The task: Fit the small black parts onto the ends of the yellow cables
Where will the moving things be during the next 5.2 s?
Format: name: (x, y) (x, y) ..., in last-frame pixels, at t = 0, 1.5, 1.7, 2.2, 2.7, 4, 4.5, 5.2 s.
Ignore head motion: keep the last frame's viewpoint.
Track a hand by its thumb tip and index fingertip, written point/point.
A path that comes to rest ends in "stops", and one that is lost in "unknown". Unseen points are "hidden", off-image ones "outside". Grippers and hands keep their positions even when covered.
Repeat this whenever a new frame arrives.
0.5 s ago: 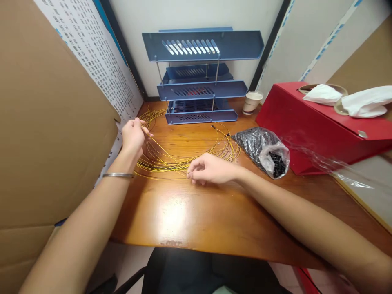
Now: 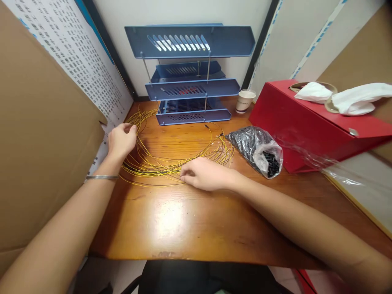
yellow cable with black connector: hidden hidden hidden (206, 150) (216, 144) (212, 136) (211, 130) (207, 140)
left hand: (137, 128)/(137, 128) (190, 160)/(182, 169) (186, 159)/(179, 168) (199, 155)/(196, 166) (211, 150)/(206, 164) (205, 148)/(205, 160) (209, 150)/(210, 160) (220, 159)/(226, 164)
right hand: (184, 179)/(183, 183) (204, 165)/(203, 166) (217, 155)/(219, 156) (216, 146)/(212, 148) (221, 142)/(215, 141) (224, 121)/(220, 130) (215, 129)/(208, 149) (201, 136)/(191, 139)

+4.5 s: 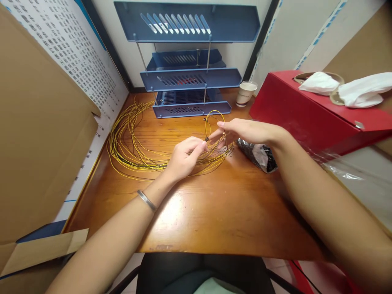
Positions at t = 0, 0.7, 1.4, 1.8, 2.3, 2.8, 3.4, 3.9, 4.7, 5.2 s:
yellow cable with black connector: (209, 123) (205, 133) (200, 131) (200, 131) (199, 132) (199, 132) (199, 131) (199, 131) (199, 132) (205, 119)
left hand: (207, 144)/(209, 155) (219, 153)/(224, 159) (209, 146)/(216, 157) (209, 147)/(215, 158) (208, 147)/(216, 157) (207, 147)/(213, 157) (209, 146)/(211, 158) (211, 146)/(210, 157) (210, 145)/(211, 155) (206, 141)/(207, 148)
right hand: (214, 122)/(206, 143) (199, 129)/(189, 132) (202, 130)/(211, 143) (201, 132)/(212, 139) (206, 134)/(210, 136) (206, 134)/(210, 134) (206, 136)/(208, 135) (205, 139)/(210, 135) (207, 137)/(209, 136) (223, 126)/(223, 120)

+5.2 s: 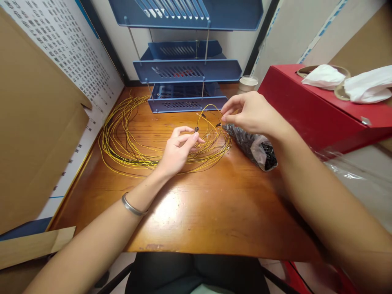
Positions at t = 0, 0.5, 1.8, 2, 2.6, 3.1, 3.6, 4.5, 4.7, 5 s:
yellow cable with black connector: (202, 113) (197, 124) (194, 187) (196, 186) (195, 188) (197, 191) (197, 195) (201, 207) (203, 212) (205, 214)
left hand: (202, 136)/(203, 144) (206, 142)/(209, 151) (214, 156)/(213, 168) (212, 150)/(210, 159) (211, 151)/(206, 159) (212, 153)/(207, 161) (213, 152)/(211, 165) (200, 150)/(202, 150) (201, 153)/(202, 154) (201, 157)/(204, 157)
right hand: (221, 121)/(221, 115) (200, 139)/(201, 142) (204, 143)/(208, 146) (204, 144)/(208, 149) (205, 144)/(206, 149) (204, 141)/(208, 144) (197, 135)/(204, 137) (201, 155)/(208, 157) (201, 160)/(208, 160) (202, 164)/(210, 165)

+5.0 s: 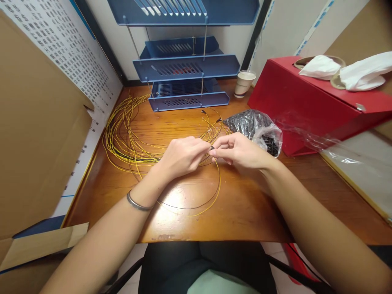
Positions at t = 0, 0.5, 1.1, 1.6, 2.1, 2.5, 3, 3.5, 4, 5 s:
yellow cable with black connector: (211, 204) (211, 204) (207, 203) (208, 201) (208, 193) (204, 181) (229, 148) (234, 158) (203, 154) hidden
left hand: (205, 151)/(206, 152) (205, 151)/(207, 152) (205, 148)/(205, 149) (208, 147)/(205, 152) (204, 147)/(202, 156) (217, 162)/(212, 161) (213, 161)/(211, 163) (210, 159)/(208, 159) (182, 145)/(178, 147) (192, 137)/(182, 141)
right hand: (206, 157)/(214, 158) (206, 157)/(213, 159) (204, 154)/(206, 153) (206, 154)/(205, 154) (207, 145)/(212, 143) (222, 126)/(228, 129) (258, 124)/(262, 126) (276, 131)/(281, 128) (221, 108)/(220, 106) (210, 125)/(211, 128)

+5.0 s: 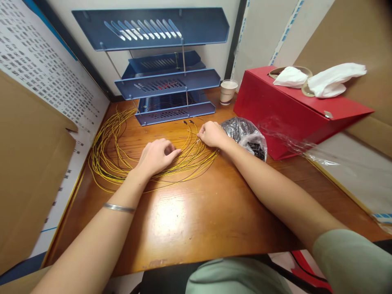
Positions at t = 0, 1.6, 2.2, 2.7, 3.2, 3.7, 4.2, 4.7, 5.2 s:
yellow cable: (197, 145) (223, 162) (220, 170) (230, 163) (228, 168) (227, 177) (227, 168) (224, 165) (224, 164)
left hand: (182, 150)/(172, 154) (208, 132)/(205, 143) (202, 132)/(197, 134) (229, 171)/(222, 177) (219, 173)/(212, 180) (221, 174)/(210, 183) (222, 173)/(213, 183) (221, 172)/(214, 181) (219, 171)/(213, 180)
right hand: (199, 134)/(200, 137) (242, 149)/(244, 153) (233, 155)/(235, 159) (243, 148)/(244, 155) (235, 152)/(231, 152) (232, 155)/(226, 153) (231, 156)/(227, 160) (225, 160)/(222, 164) (226, 157)/(221, 158)

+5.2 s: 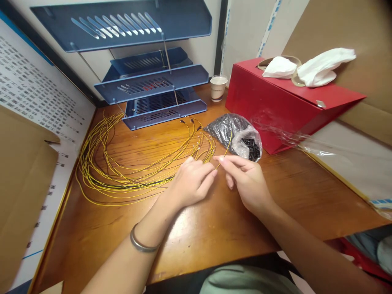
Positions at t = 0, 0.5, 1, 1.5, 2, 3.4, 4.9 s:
yellow cable: (219, 165) (223, 163) (218, 162) (222, 154) (227, 155) (226, 160) (221, 161)
left hand: (215, 172)/(209, 181) (214, 173)/(209, 180) (215, 171)/(211, 181) (213, 169)/(217, 173) (213, 168)/(217, 173) (214, 170)/(218, 171) (214, 170)/(217, 175)
right hand: (220, 157)/(215, 159) (230, 151)/(223, 152) (217, 158)/(212, 158) (217, 159)/(212, 162) (220, 155)/(214, 156) (240, 142)/(233, 142) (224, 153)/(217, 157)

